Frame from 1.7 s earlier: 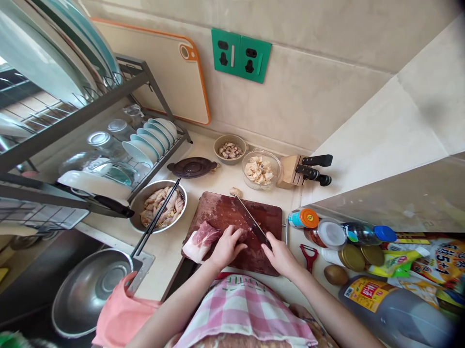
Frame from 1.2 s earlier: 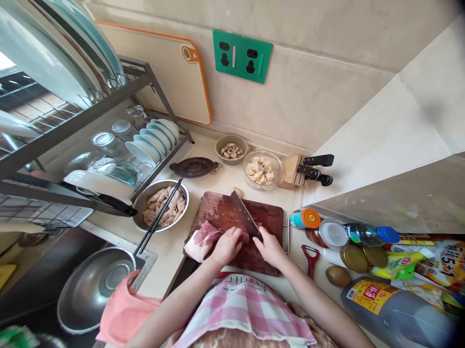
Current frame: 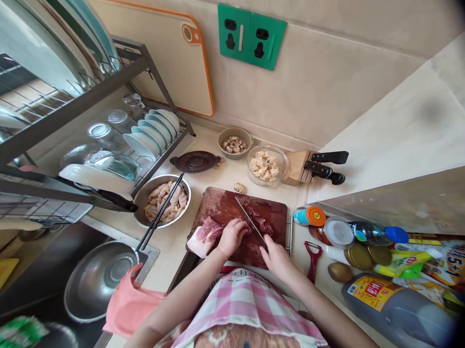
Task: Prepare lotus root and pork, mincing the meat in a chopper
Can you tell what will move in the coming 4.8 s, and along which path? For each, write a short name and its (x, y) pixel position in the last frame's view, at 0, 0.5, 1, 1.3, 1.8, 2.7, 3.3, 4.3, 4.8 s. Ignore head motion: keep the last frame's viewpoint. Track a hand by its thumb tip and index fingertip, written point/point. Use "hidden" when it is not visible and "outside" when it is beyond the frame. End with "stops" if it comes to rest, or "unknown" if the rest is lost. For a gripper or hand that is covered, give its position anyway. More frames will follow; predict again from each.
cleaver with black handle: (251, 221) (254, 231) (252, 228) (248, 207) (257, 237) (250, 227) (253, 235) (234, 211) (264, 256)
left hand: (246, 229)/(249, 229) (243, 228)/(246, 228) (245, 233)/(251, 230) (245, 240)/(246, 240) (245, 232)/(248, 232) (243, 234)/(247, 235) (242, 236)/(246, 237) (234, 239)/(241, 240) (222, 216)/(230, 210)
right hand: (263, 248)/(261, 246) (265, 253)/(264, 252) (262, 251)/(261, 249) (256, 231)/(256, 227) (269, 262)/(267, 260) (259, 251)/(258, 249) (269, 262)/(269, 262) (244, 233)/(245, 231) (295, 273)/(297, 277)

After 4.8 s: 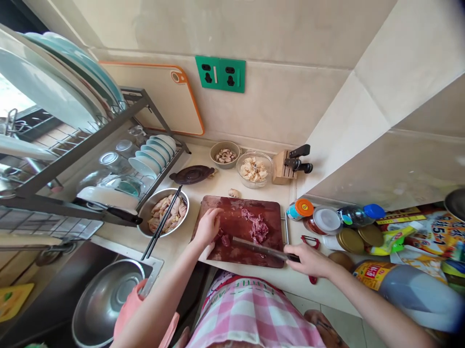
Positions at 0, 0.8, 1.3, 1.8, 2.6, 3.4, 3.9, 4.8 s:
cleaver with black handle: (260, 249) (255, 241) (291, 243) (264, 237) (277, 231) (275, 232) (277, 231) (258, 235)
pile of diced pork: (257, 227) (257, 227) (257, 227) (254, 220) (263, 163) (267, 165) (261, 171) (261, 171)
small piece of lean pork: (225, 239) (225, 239) (225, 239) (225, 239) (225, 239) (225, 239) (225, 239) (238, 225)
left hand: (218, 217)/(225, 211) (261, 228)/(265, 229) (244, 234)/(247, 208) (258, 233)/(254, 210) (270, 164)/(266, 157) (267, 176)/(270, 177) (248, 176)/(250, 179) (239, 231)/(240, 228)
right hand: (290, 261)/(293, 265) (285, 239)/(279, 238) (297, 264)/(299, 273) (266, 253)/(268, 256) (283, 253)/(282, 258) (281, 253)/(279, 252) (282, 252)/(282, 255) (271, 256)/(268, 254)

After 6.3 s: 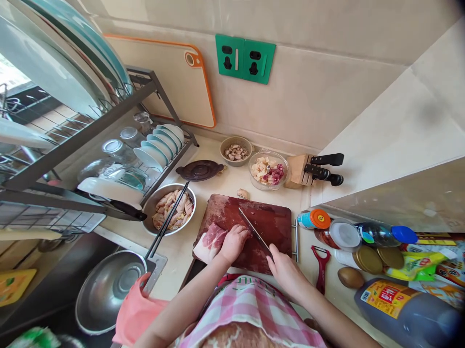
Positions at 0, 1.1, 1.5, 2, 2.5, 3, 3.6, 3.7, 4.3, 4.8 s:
cleaver with black handle: (255, 231) (255, 229) (250, 227) (259, 228) (257, 246) (261, 243) (265, 238) (266, 234) (293, 170) (255, 177)
small piece of lean pork: (248, 234) (249, 236) (249, 235) (246, 228) (264, 238) (255, 223) (255, 225) (258, 220) hidden hidden
left hand: (250, 235)/(252, 236) (249, 237)/(250, 239) (249, 235)/(251, 237) (244, 230)/(247, 231) (255, 236)/(261, 233) (244, 211)/(255, 209) (257, 231)/(259, 221) (259, 225)/(262, 216) (263, 163)/(265, 161) (282, 180)/(285, 183)
right hand: (267, 253)/(265, 251) (268, 252)/(266, 251) (262, 248)/(261, 245) (269, 249)/(269, 250) (282, 255)/(276, 251) unknown

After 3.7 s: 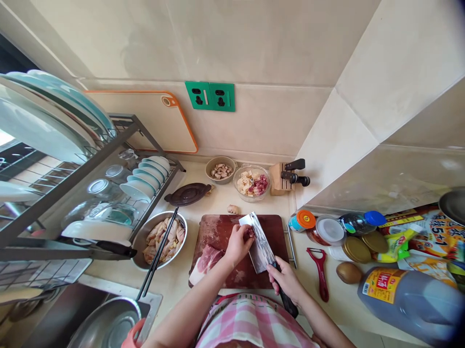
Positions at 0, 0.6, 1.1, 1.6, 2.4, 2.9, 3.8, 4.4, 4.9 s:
cleaver with black handle: (260, 246) (272, 179) (240, 192) (256, 247) (263, 246) (277, 249) (277, 249) (277, 249) hidden
pile of diced pork: (259, 185) (259, 185) (259, 185) (259, 185) (259, 185) (259, 185) (279, 231) outside hidden
glass chopper bowl with lotus root: (251, 183) (251, 183) (251, 183) (251, 183) (251, 183) (251, 182) (258, 231) outside hidden
left hand: (252, 237)/(253, 228) (245, 177)/(246, 175) (264, 190)/(267, 192) (255, 184)/(260, 186) (252, 194)/(255, 194) (235, 172)/(237, 168) (251, 193)/(242, 194) outside unknown
right hand: (266, 262)/(269, 266) (278, 203)/(280, 206) (270, 208)/(265, 203) (286, 262)/(275, 256) (283, 268)/(279, 262) (255, 193)/(259, 200) (299, 259)/(297, 264) unknown

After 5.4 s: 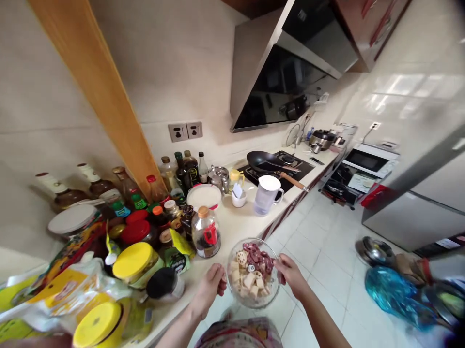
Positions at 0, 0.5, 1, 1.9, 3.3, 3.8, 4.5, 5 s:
pile of diced pork: (259, 259) (251, 218) (249, 211) stops
glass chopper bowl with lotus root: (253, 273) (251, 229) (251, 219) stops
white plastic spoon: (245, 191) (245, 191) (245, 191) (246, 193) (261, 210) (246, 207) (248, 192) (248, 193)
left hand: (227, 266)/(225, 277) (234, 235)/(235, 246) (240, 230)/(240, 241) (241, 235)/(239, 243) (239, 238)/(241, 245) (238, 243)/(239, 249) (240, 240)/(239, 248) (241, 239)/(240, 247)
right hand: (272, 260)/(282, 269) (261, 211)/(262, 217) (258, 196)/(256, 197) (251, 187)/(253, 192) (269, 195)/(273, 200) (256, 199)/(259, 203) (255, 188)/(257, 193) (254, 188)/(256, 194)

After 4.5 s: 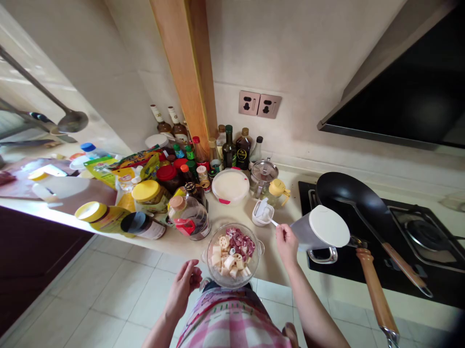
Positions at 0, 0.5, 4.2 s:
left hand: (197, 261)/(199, 263) (199, 262)/(201, 264) outside
right hand: (278, 225)/(277, 234) (279, 224)/(277, 232) outside

